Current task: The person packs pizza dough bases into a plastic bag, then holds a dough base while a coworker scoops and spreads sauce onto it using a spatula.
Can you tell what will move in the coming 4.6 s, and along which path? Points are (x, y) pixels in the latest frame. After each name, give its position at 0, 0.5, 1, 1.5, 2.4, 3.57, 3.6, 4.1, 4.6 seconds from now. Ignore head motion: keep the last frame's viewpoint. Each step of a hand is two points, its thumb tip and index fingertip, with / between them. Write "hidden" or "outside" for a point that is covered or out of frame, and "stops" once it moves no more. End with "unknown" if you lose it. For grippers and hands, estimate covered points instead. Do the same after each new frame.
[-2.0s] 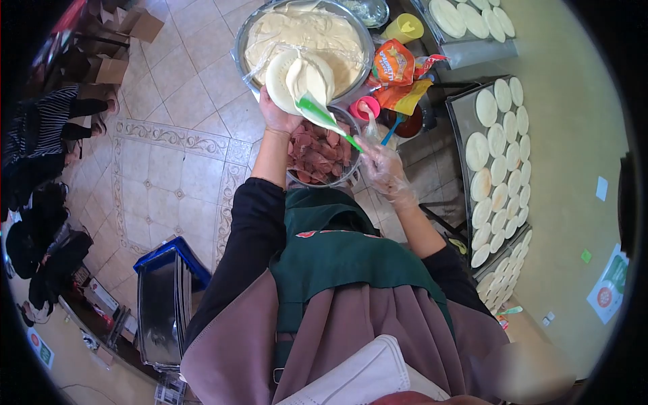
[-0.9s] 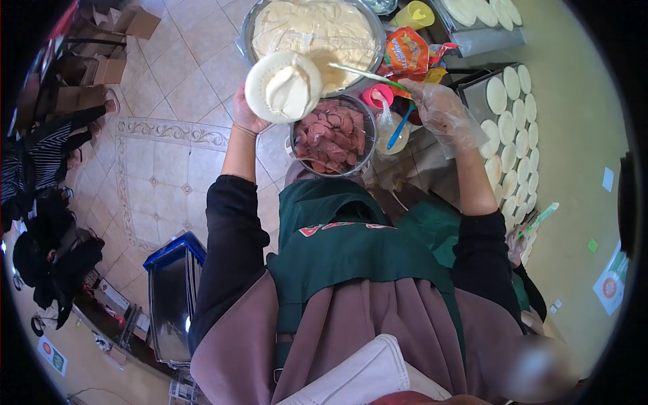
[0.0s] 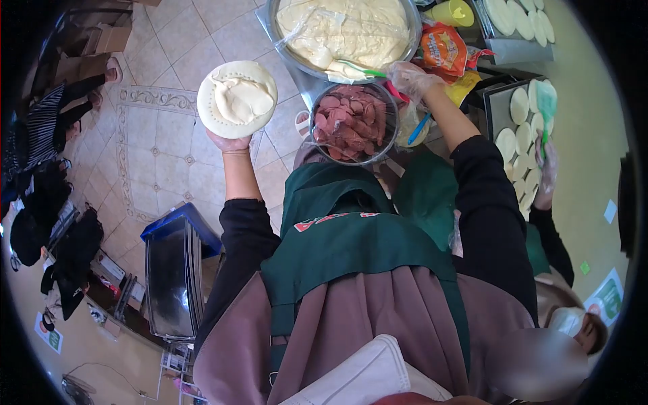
round pizza dough base with cream sauce: (245, 89) (244, 89) (258, 80) (267, 77) (306, 61) (287, 28) (287, 24) (312, 27) (216, 2)
green spatula: (369, 72) (364, 74) (367, 77) (380, 82) (400, 122) (311, 145) (313, 145) (405, 135) (378, 90)
right hand: (397, 80)/(391, 79) (385, 77)/(377, 79) (390, 96)/(380, 88) (404, 106)/(392, 94) (409, 167)/(400, 139) (326, 219)/(335, 196) (328, 220)/(337, 196) (385, 198)/(389, 167) (388, 126)/(390, 113)

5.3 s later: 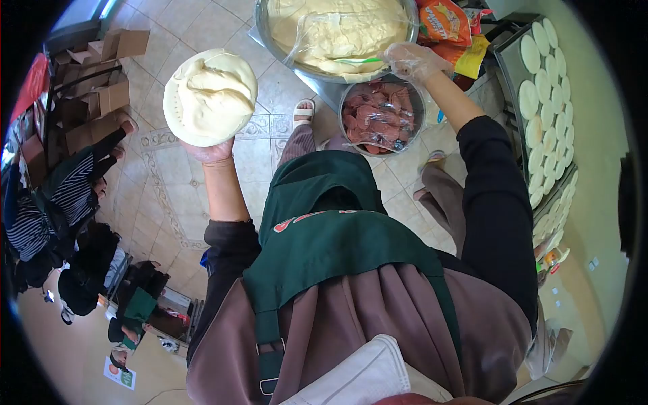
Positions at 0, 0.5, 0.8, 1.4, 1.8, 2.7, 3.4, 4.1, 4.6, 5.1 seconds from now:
round pizza dough base with cream sauce: (222, 72) (219, 88) (221, 88) (234, 84) (293, 65) (391, 44) (372, 37) (394, 50) (407, 59) (384, 47)
green spatula: (367, 61) (364, 62) (363, 62) (376, 65) (413, 72) (411, 97) (453, 115) (466, 98) (476, 80) (535, 109)
right hand: (398, 64)/(391, 59) (389, 63)/(386, 61) (387, 66)/(382, 68) (403, 78)/(394, 77) (439, 98)/(431, 92) (417, 156)/(430, 133) (455, 172)/(453, 150) (458, 150)/(448, 122) (469, 129)/(471, 108) (522, 152)/(511, 114)

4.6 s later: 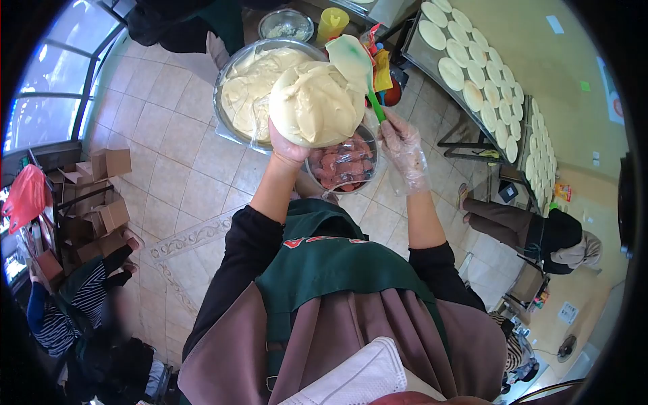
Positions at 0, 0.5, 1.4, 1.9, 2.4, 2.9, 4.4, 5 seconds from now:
round pizza dough base with cream sauce: (316, 103) (299, 103) (292, 118) (269, 114) (247, 119) (204, 150) (205, 169) (224, 161)
green spatula: (368, 88) (398, 76) (528, 42) (448, 30) (333, 92) (322, 104) (299, 125) (315, 121)
left hand: (279, 94)/(305, 76) (262, 100)/(289, 79) (255, 112)/(284, 91) (235, 114)/(256, 91) (212, 120)/(233, 93) (176, 164)/(187, 136) (180, 187)/(188, 161) (200, 172)/(208, 151)
right hand: (381, 123)/(378, 109) (405, 108)/(390, 92) (526, 65)/(522, 21) (454, 81)/(416, 55) (365, 120)/(343, 114) (351, 124)/(342, 116) (321, 120)/(315, 120) (337, 122)/(331, 122)

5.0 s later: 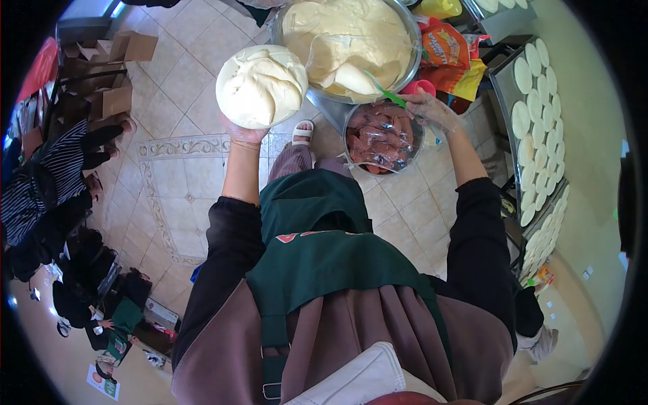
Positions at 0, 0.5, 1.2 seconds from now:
round pizza dough base with cream sauce: (261, 86) (304, 80) (451, 125)
green spatula: (382, 90) (421, 105) (500, 180)
left hand: (225, 88)/(247, 66) (271, 69)/(296, 54) (436, 104)/(458, 101)
right hand: (406, 104)/(398, 100) (442, 127)/(431, 113) (510, 206)/(500, 187)

